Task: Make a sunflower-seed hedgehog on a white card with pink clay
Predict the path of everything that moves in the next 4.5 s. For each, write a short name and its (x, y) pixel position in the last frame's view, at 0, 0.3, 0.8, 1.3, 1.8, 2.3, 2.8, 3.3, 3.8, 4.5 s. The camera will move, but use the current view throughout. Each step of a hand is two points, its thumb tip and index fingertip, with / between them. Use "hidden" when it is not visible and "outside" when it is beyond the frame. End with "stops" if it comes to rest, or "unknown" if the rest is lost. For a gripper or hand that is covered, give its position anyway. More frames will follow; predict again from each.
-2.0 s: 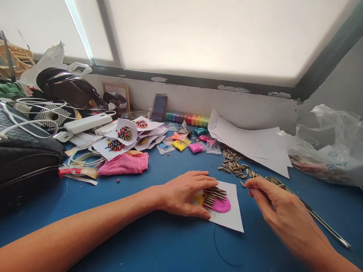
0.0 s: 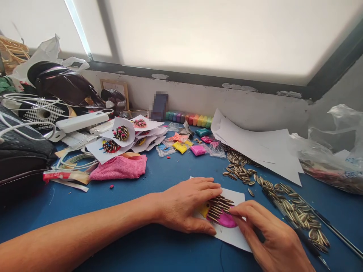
striped sunflower seed: hidden hidden hidden hidden hidden (226, 173) (246, 206) (240, 208) (238, 207) (235, 208)
left hand: (220, 240)/(228, 195) (220, 242)/(228, 196) (220, 243)/(227, 197) (219, 243)/(226, 195) (221, 243)/(227, 194) (223, 246)/(227, 195) (221, 244)/(229, 194) (215, 241)/(234, 196) (214, 239)/(240, 202) (215, 240)/(241, 208)
right hand: (237, 217)/(228, 216) (236, 217)/(228, 216) (233, 217)/(227, 218) (240, 212)/(236, 214) (236, 179)/(232, 179) (233, 174)/(231, 178) (247, 206)/(244, 209) (246, 209)/(240, 213) (242, 209)/(238, 215) (239, 209)/(235, 216)

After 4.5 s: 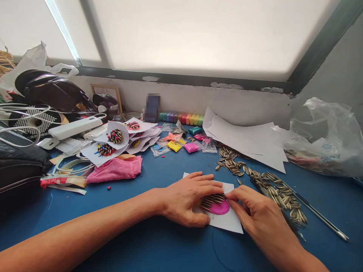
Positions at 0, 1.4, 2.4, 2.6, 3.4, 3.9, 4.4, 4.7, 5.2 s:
left hand: (207, 225)/(230, 195) (209, 225)/(229, 190) (212, 223)/(222, 180) (211, 224)/(223, 182) (209, 225)/(226, 194) stops
right hand: (228, 196)/(225, 203) (232, 197)/(225, 198) (217, 166)/(214, 169) (215, 167)/(214, 166) (232, 201)/(231, 208) (229, 200)/(229, 208) (230, 199)/(227, 209) (229, 198)/(226, 208) (234, 200)/(229, 204)

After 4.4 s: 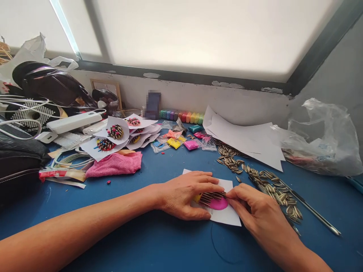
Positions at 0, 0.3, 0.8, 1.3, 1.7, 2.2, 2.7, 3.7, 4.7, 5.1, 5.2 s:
striped sunflower seed: hidden hidden hidden hidden hidden hidden (237, 184) (215, 200) (213, 199) hidden hidden
left hand: (210, 221)/(225, 192) (210, 221)/(226, 193) (210, 221)/(226, 190) (210, 216)/(224, 179) (195, 190)/(214, 173) (194, 194)/(207, 175) (203, 220)/(214, 182) (203, 221)/(214, 186) (203, 220)/(216, 189) (204, 221)/(216, 183) (205, 221)/(215, 182)
right hand: (229, 195)/(226, 204) (228, 194)/(225, 203) (233, 195)/(228, 199) (247, 179)/(242, 181) (240, 168)/(233, 169) (229, 164)/(226, 166) (240, 187)/(233, 186) (220, 200)/(215, 203) (218, 198)/(215, 206) (237, 190)/(235, 195) (247, 184)/(243, 186)

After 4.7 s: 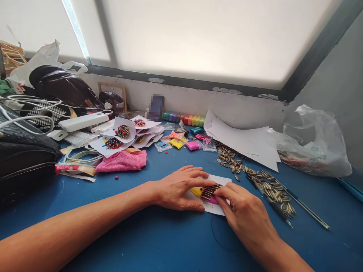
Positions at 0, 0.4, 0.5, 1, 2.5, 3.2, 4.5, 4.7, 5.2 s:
right hand: (218, 193)/(215, 201) (236, 185)/(234, 190) (245, 181)/(241, 183) (238, 179)/(234, 180) (232, 196)/(231, 202) (228, 193)/(225, 198) (241, 182)/(242, 190) (244, 179)/(239, 180) (236, 172)/(234, 174)

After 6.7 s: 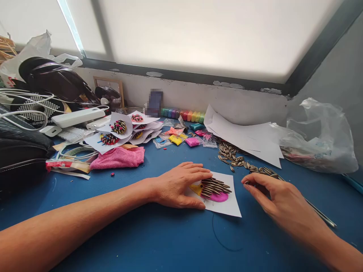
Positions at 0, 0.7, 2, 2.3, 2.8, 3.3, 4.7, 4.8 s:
striped sunflower seed: (244, 183) (237, 192) (224, 193) (223, 193) hidden hidden hidden hidden
right hand: (244, 183)/(240, 187) (239, 194)/(234, 196) (230, 193)/(227, 200) (228, 193)/(227, 202) (239, 187)/(239, 194) (270, 174)/(263, 177) (243, 185)/(236, 187) (243, 185)/(234, 184)

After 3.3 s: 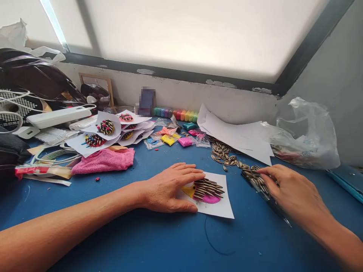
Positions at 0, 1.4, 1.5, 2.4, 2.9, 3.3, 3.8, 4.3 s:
striped sunflower seed: hidden (232, 184) (233, 181) (209, 197) (206, 195) (207, 197) (207, 195) hidden
right hand: (262, 173)/(256, 175) (235, 185)/(229, 187) (236, 185)/(227, 184) (215, 197)/(212, 204) (213, 195)/(208, 201) (213, 196)/(211, 206) (213, 194)/(213, 205) (265, 169)/(260, 174)

